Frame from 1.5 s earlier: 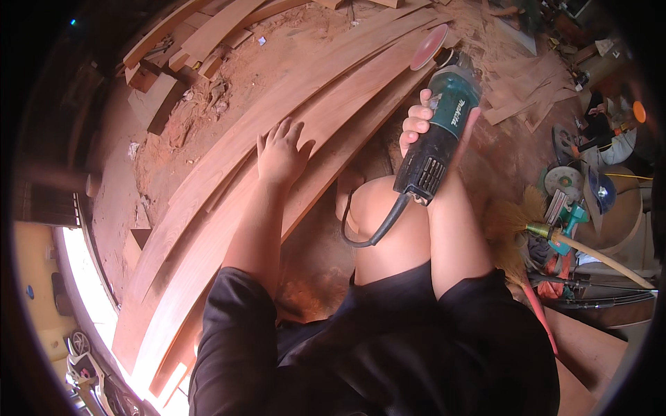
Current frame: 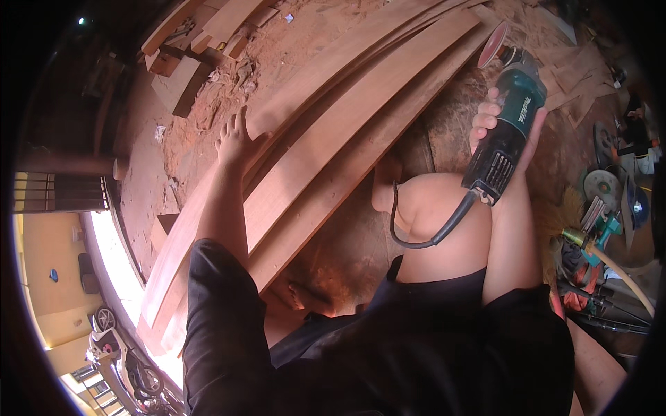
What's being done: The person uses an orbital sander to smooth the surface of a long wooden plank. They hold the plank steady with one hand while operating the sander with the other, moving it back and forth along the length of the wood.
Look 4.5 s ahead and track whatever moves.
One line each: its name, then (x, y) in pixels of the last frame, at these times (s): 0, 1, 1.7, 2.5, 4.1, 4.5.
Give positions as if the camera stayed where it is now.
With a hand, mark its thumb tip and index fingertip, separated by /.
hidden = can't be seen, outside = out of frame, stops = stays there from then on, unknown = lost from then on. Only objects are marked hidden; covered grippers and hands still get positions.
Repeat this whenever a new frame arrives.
teal and black Makita grinder-sander: (508, 123) (505, 127) (517, 111) (501, 136) (509, 111) (507, 107)
long reddish wooden plank: (310, 158) (271, 193) (270, 207) (268, 198) (254, 230) (249, 230)
left hand: (267, 135)/(245, 109) (275, 225)/(253, 197) (284, 221)/(278, 211) (237, 222)/(235, 223) (201, 301)/(191, 311) (284, 239)/(262, 218)
right hand: (548, 113)/(493, 90) (556, 117)/(490, 91) (549, 117)/(503, 85) (549, 121)/(495, 102) (539, 97)/(488, 81) (542, 97)/(491, 85)

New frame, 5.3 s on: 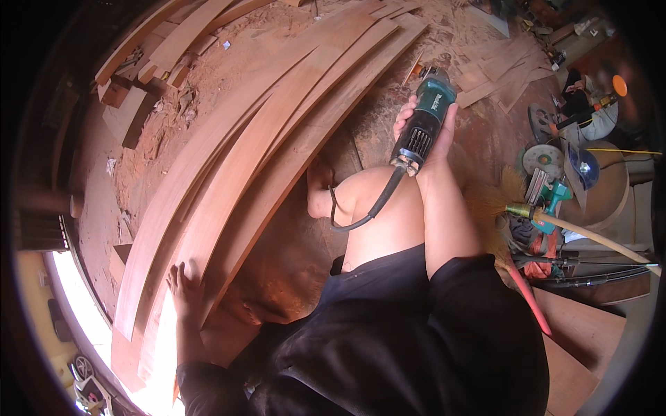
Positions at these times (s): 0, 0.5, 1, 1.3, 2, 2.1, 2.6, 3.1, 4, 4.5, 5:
teal and black Makita grinder-sander: (425, 118) (429, 116) (420, 111) (424, 113) (300, 173) (287, 179) (256, 235) (232, 282) (270, 241) (206, 316) (253, 254)
long reddish wooden plank: (239, 166) (242, 164) (256, 155) (209, 215) (199, 234) (200, 237) (196, 261) stops
left hand: (202, 283)/(181, 262) (215, 258)/(193, 230) (284, 167)/(261, 142) (214, 256)/(182, 235) (179, 302)/(161, 314) (184, 298)/(163, 310) (209, 273)/(210, 270) (196, 282)/(225, 274) (231, 231)/(260, 240) (177, 328)/(204, 314) (214, 245)/(247, 251)
right hand: (464, 105)/(418, 98) (465, 103)/(421, 96) (456, 91)/(406, 91) (463, 91)/(413, 87) (324, 118)/(271, 153) (291, 130)/(257, 161) (226, 212)/(239, 227) (198, 274)/(212, 277) (238, 219)/(242, 231) (178, 320)/(197, 314) (219, 239)/(230, 246)

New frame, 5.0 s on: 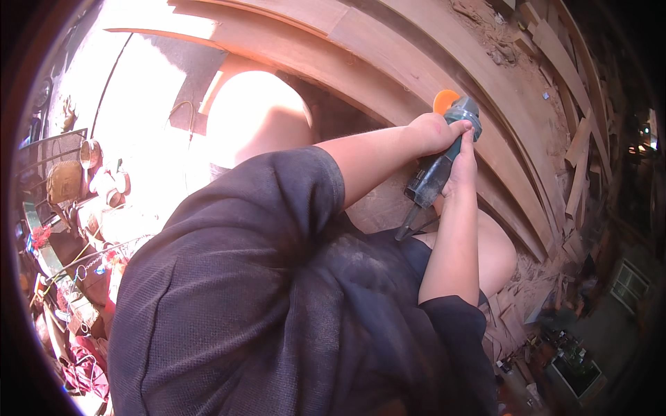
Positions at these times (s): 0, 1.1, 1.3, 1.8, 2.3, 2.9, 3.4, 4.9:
teal and black Makita grinder-sander: (444, 152) (403, 111) (368, 86) (397, 106) (428, 142) (389, 91) (457, 142) (396, 68)
left hand: (469, 122)/(435, 139) (416, 74)/(396, 99) (363, 47)/(362, 78) (403, 66)/(384, 96) (446, 105)/(416, 129) (390, 53)/(380, 84) (480, 111)/(447, 126) (398, 26)/(386, 60)
right hand: (470, 126)/(442, 123) (425, 79)/(398, 85) (372, 47)/(356, 66) (412, 69)/(386, 79) (451, 111)/(422, 111) (399, 56)/(379, 76) (482, 117)/(456, 112) (405, 30)/(381, 46)

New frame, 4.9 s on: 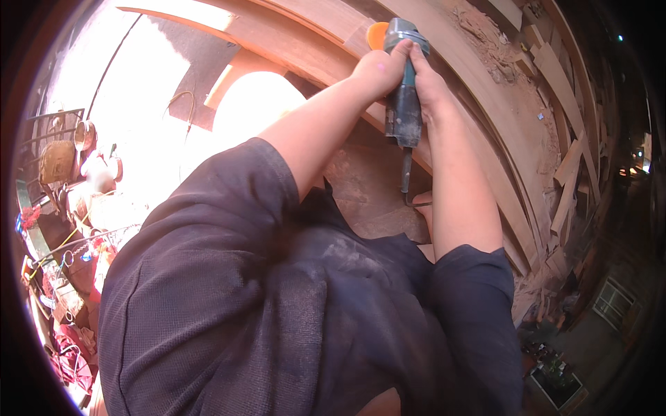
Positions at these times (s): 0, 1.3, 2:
teal and black Makita grinder-sander: (404, 81) (458, 168) (399, 106)
left hand: (411, 42)/(393, 72) (481, 142)/(452, 156) (405, 68)/(387, 95)
right hand: (417, 46)/(391, 58) (484, 146)/(459, 141) (414, 72)/(390, 87)

